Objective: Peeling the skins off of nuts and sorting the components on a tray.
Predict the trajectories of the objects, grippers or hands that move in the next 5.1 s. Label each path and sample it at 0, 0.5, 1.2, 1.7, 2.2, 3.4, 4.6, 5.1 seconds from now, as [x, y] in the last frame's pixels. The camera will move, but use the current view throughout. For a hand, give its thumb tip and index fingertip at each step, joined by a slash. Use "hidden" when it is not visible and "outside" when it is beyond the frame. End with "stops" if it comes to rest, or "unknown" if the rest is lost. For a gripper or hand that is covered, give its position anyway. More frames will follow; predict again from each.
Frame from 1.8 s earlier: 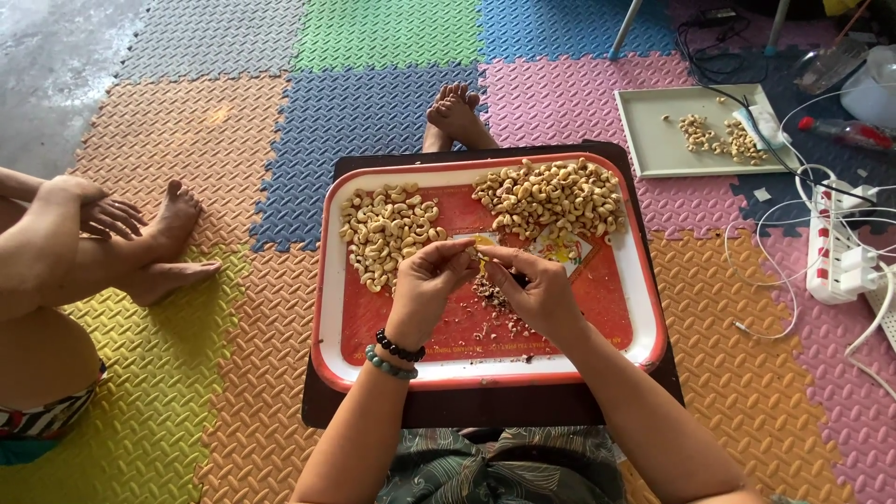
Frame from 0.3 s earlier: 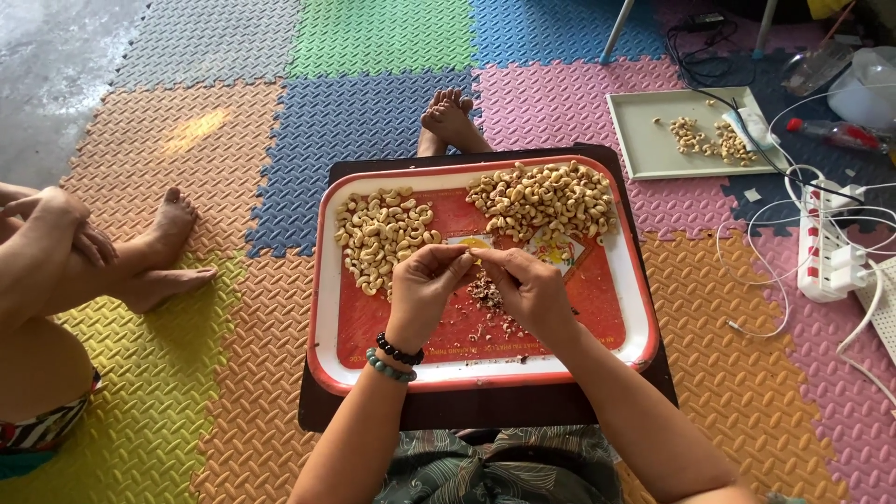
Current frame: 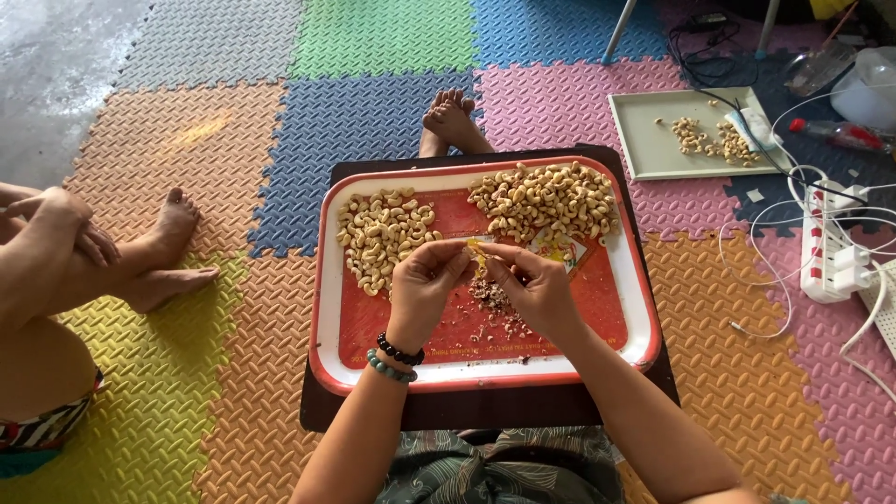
small black peeling knife: [518, 276] [514, 279] [515, 281] [533, 248] [495, 220] [504, 235] [507, 263] [517, 270]
cashew nut: [472, 248] [471, 254] [473, 253] [445, 257] hidden hidden hidden hidden
left hand: [464, 260]/[465, 246] [466, 260]/[465, 246] [464, 259]/[465, 244] [437, 248]/[436, 232] [459, 265]/[459, 264] [444, 240]/[452, 226] [458, 248]/[463, 236] [461, 250]/[463, 237]
right hand: [483, 266]/[476, 249] [479, 263]/[473, 249] [483, 267]/[475, 250] [510, 248]/[514, 210] [499, 224]/[477, 193] [481, 239]/[480, 202] [477, 253]/[468, 234] [482, 252]/[471, 235]

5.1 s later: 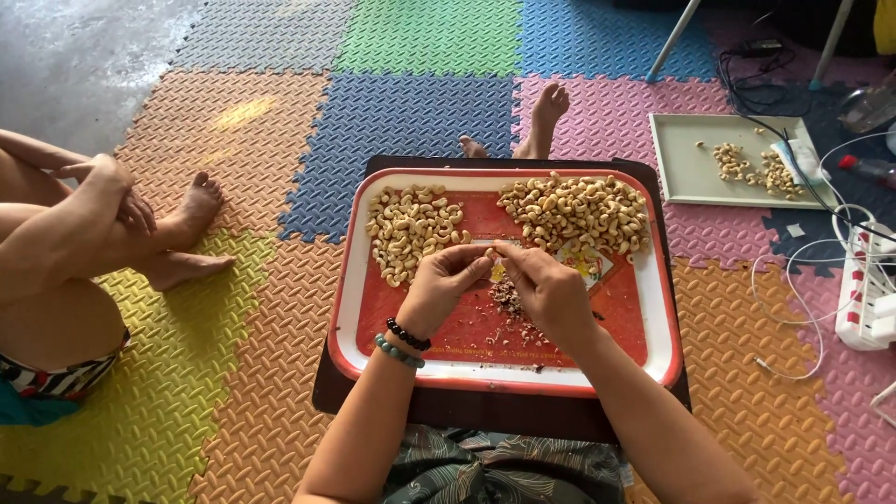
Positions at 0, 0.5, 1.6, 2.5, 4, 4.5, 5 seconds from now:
small black peeling knife: [540, 284] [540, 284] [553, 287] [528, 284] [513, 215] [511, 243] [527, 273]
cashew nut: hidden hidden hidden hidden [503, 209] [488, 239] [482, 246]
left hand: [484, 259]/[488, 246] [482, 261]/[487, 251] [478, 259]/[489, 256] [486, 266]/[485, 252] [469, 258]/[471, 239] [473, 252]/[477, 238] [472, 245]/[481, 240]
right hand: [506, 263]/[496, 245] [498, 267]/[490, 249] [504, 266]/[492, 255] [501, 269]/[492, 249] [508, 219]/[497, 186] [484, 255]/[482, 206] [499, 260]/[486, 235]

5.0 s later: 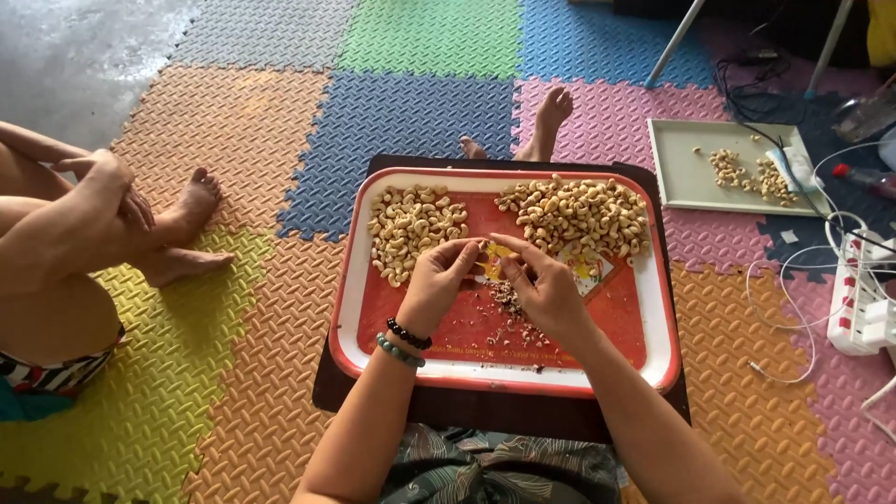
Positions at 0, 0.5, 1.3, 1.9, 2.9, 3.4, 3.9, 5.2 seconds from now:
small black peeling knife: [528, 272] [526, 276] [548, 283] [529, 284] [532, 278] [535, 275] [531, 282] [530, 288]
cashew nut: [483, 245] [487, 248] [489, 256] [492, 257] [494, 256] [495, 255] [492, 257] [491, 261]
left hand: [473, 244]/[482, 239] [486, 259]/[484, 242] [491, 266]/[488, 255] [486, 263]/[487, 253] [487, 264]/[488, 257] [490, 264]/[491, 257] [485, 263]/[488, 256] [492, 271]/[487, 258]
right hand: [501, 258]/[488, 234] [495, 264]/[490, 239] [503, 264]/[492, 247] [495, 264]/[491, 248] [506, 260]/[498, 249] [506, 259]/[498, 245] [504, 264]/[496, 251] [499, 272]/[491, 255]

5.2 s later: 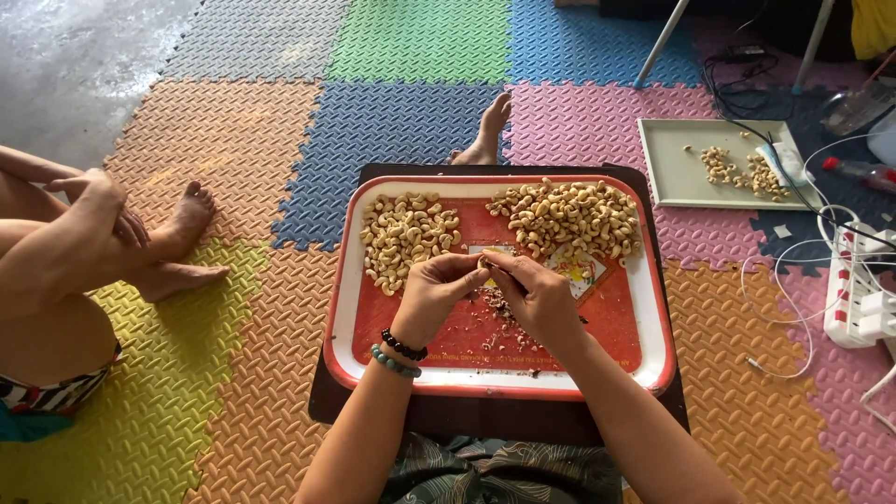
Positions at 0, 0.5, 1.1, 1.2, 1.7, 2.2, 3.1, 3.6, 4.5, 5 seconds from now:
small black peeling knife: [522, 287] [519, 283] [525, 285] [525, 281] [527, 279] [525, 283] [525, 289] [547, 258] [499, 188] [503, 213]
cashew nut: [483, 262] [482, 264] [484, 266] [483, 264] [485, 265] [484, 263] [483, 265] [461, 268] hidden hidden
left hand: [484, 272]/[480, 259] [488, 276]/[478, 257] [489, 279]/[480, 260] [488, 280]/[478, 258] [487, 274]/[482, 257] [483, 271]/[481, 262] [483, 273]/[480, 260] [475, 270]/[475, 254] [465, 267]/[477, 250] [457, 250]/[458, 234]
right hand: [491, 272]/[483, 256] [488, 277]/[482, 254] [492, 271]/[484, 260] [494, 269]/[487, 258] [496, 265]/[488, 251] [495, 269]/[487, 255] [492, 274]/[483, 257] [524, 245]/[523, 218] [488, 204]/[488, 158] [491, 220]/[483, 180]

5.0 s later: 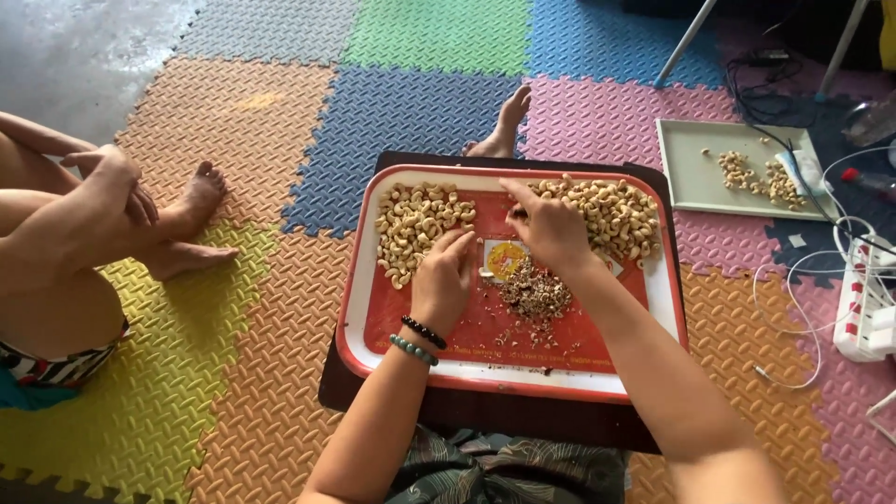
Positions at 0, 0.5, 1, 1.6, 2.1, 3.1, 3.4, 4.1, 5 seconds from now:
small black peeling knife: [521, 214] [554, 259] [539, 277] [546, 279] [566, 289] [539, 280] [561, 285] [539, 279] [538, 276]
left hand: [474, 250]/[475, 234] [490, 260]/[494, 245] [493, 265]/[493, 244] [495, 270]/[495, 251] [491, 268]/[495, 258] [491, 267]/[493, 251] [490, 265]/[494, 253] [493, 264]/[493, 244] [497, 258]/[499, 246]
right hand: [509, 221]/[502, 180] [524, 254]/[531, 217] [509, 269]/[503, 248] [512, 266]/[502, 243] [512, 268]/[506, 258] [505, 268]/[501, 249] [510, 266]/[503, 255] [506, 270]/[500, 248] [506, 261]/[500, 243]

